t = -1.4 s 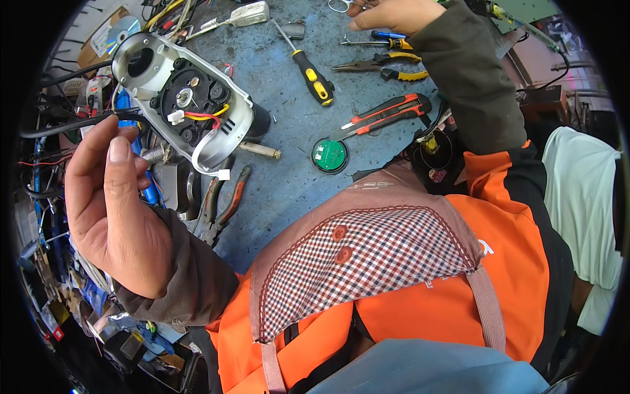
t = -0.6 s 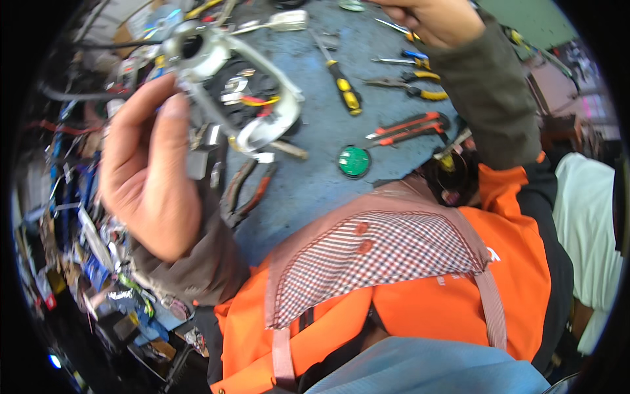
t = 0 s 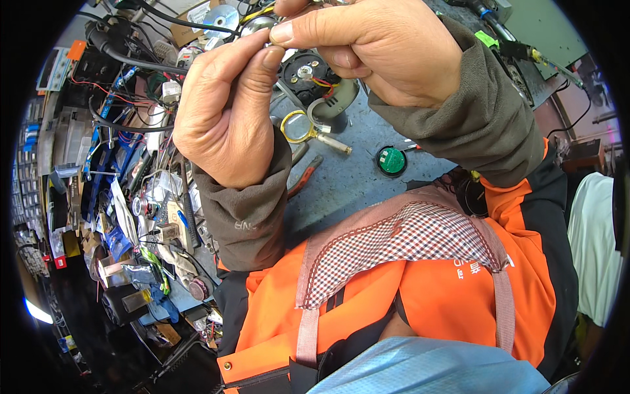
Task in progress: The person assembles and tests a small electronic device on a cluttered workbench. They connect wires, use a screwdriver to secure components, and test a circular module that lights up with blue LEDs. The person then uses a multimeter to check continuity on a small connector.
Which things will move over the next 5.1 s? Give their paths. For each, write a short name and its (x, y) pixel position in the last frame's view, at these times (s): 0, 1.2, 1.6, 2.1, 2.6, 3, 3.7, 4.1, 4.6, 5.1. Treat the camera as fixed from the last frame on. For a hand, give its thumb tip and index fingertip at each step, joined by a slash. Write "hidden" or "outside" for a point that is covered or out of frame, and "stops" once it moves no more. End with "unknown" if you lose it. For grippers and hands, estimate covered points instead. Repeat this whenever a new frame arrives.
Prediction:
yellow and green handled screwdriver: hidden (457, 64) (449, 57) (412, 37) (273, 5) outside outside (267, 3) (271, 1) outside
left hand: (275, 53)/(259, 33) (276, 43)/(279, 31) (281, 44)/(280, 36) (285, 40)/(281, 33) (287, 44)/(277, 39) (292, 45)/(285, 41) (298, 48)/(290, 44) (294, 46)/(285, 47) (293, 49)/(282, 30) (296, 51)/(291, 40)
right hand: (292, 24)/(278, 16) (500, 93)/(497, 83) (464, 68)/(468, 63) unknown

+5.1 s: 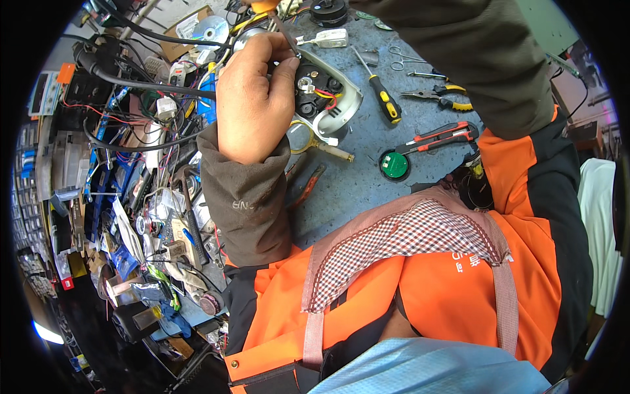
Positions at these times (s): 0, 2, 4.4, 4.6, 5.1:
yellow and green handled screwdriver: (268, 8) (283, 18) hidden hidden (416, 47)
left hand: (291, 60)/(285, 49) (293, 59)/(295, 42) (296, 53)/(300, 38) (285, 54)/(286, 39) (266, 52)/(262, 33)
right hand: outside outside outside (422, 60)/(417, 56) (411, 53)/(410, 51)

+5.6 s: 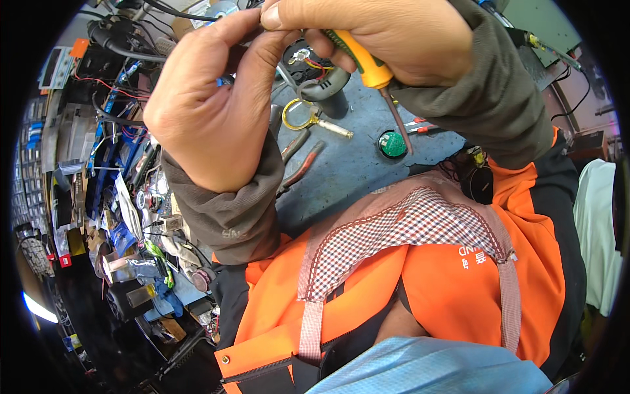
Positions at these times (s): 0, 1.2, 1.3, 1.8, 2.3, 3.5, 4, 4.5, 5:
yellow and green handled screwdriver: (372, 71) (264, 47) (261, 46) (268, 57) (273, 59) (260, 43) (268, 39) (264, 32) (259, 36)
left hand: (279, 34)/(265, 12) (280, 77)/(273, 68) (280, 76)/(276, 68) (300, 81)/(293, 73) (299, 82)/(298, 72) (306, 104)/(296, 74) stops
right hand: (274, 10)/(276, 27) outside outside outside (181, 23)/(162, 4) (221, 20)/outside (214, 11)/outside (189, 5)/outside (182, 5)/outside

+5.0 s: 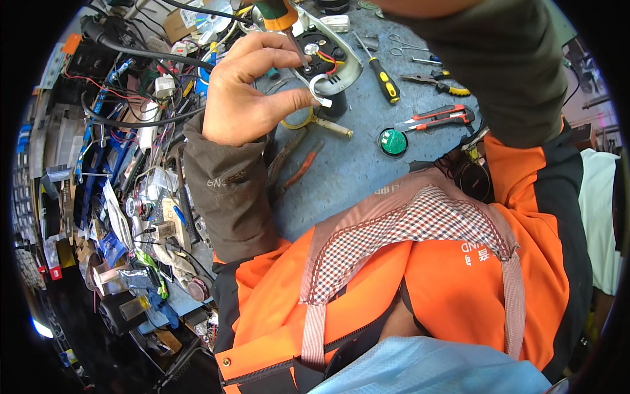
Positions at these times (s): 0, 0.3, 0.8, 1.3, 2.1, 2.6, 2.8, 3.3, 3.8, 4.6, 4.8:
silver device housing with black motor and wires: (317, 52) (317, 51) (318, 70) (324, 65) (312, 55) (312, 55) (312, 55) (312, 55) (312, 55) (312, 55) (320, 58)
yellow and green handled screwdriver: (280, 18) (277, 16) (267, 40) (379, 98) (386, 71) (394, 42) (350, 40) outside (255, 5) (267, 5) (268, 3)
small silver screw: hidden hidden hidden hidden hidden hidden (260, 20) (261, 27) (265, 28) (285, 38) (287, 37)
left hand: (308, 100)/(298, 67) (307, 100)/(297, 68) (303, 99)/(292, 67) (307, 99)/(310, 59) (255, 72)/(265, 44) (287, 35)/(276, 8) (275, 26)/(262, 16) (270, 30)/(264, 26) (276, 36)/(270, 32) (284, 43)/(281, 40) (286, 44)/(281, 40)

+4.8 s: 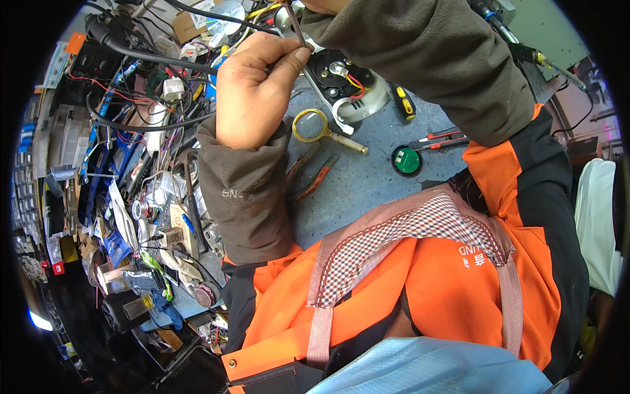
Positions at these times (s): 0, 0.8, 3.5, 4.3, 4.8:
yellow and green handled screwdriver: (291, 14) (282, 19) hidden (273, 14) hidden
left hand: (306, 55)/(301, 51) (322, 68)/(305, 55) (321, 68)/(307, 52) (316, 65)/(308, 50) (338, 76)/(330, 57)

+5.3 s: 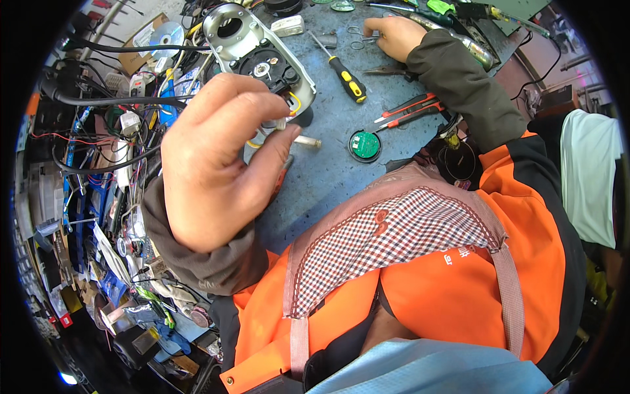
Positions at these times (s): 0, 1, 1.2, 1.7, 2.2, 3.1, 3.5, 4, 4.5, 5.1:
silver device housing with black motor and wires: (261, 67) (266, 68) (257, 68) (249, 71) (247, 70) (246, 73) (243, 71) (247, 68) (246, 65) (275, 79)
yellow and green handled screwdriver: hidden hidden hidden (316, 29) (296, 32) (279, 36) (306, 42) (311, 37) (312, 46) outside
left hand: (281, 125)/(279, 111) (304, 134)/(306, 124) (305, 128)/(302, 112) (305, 118)/(286, 98) (303, 112)/(293, 106) (301, 113)/(293, 108) (297, 111)/(289, 105) (300, 113)/(291, 107) (302, 116)/(282, 105) (277, 52)/(276, 39)
right hand: (380, 37)/(371, 34) (375, 32)/(370, 28) (370, 29)/(366, 27) (296, 51)/(284, 59) (292, 59)/(292, 61) (283, 50)/(270, 56) (287, 65)/(272, 61) (286, 69)/(283, 52) (286, 80)/(280, 58) unknown

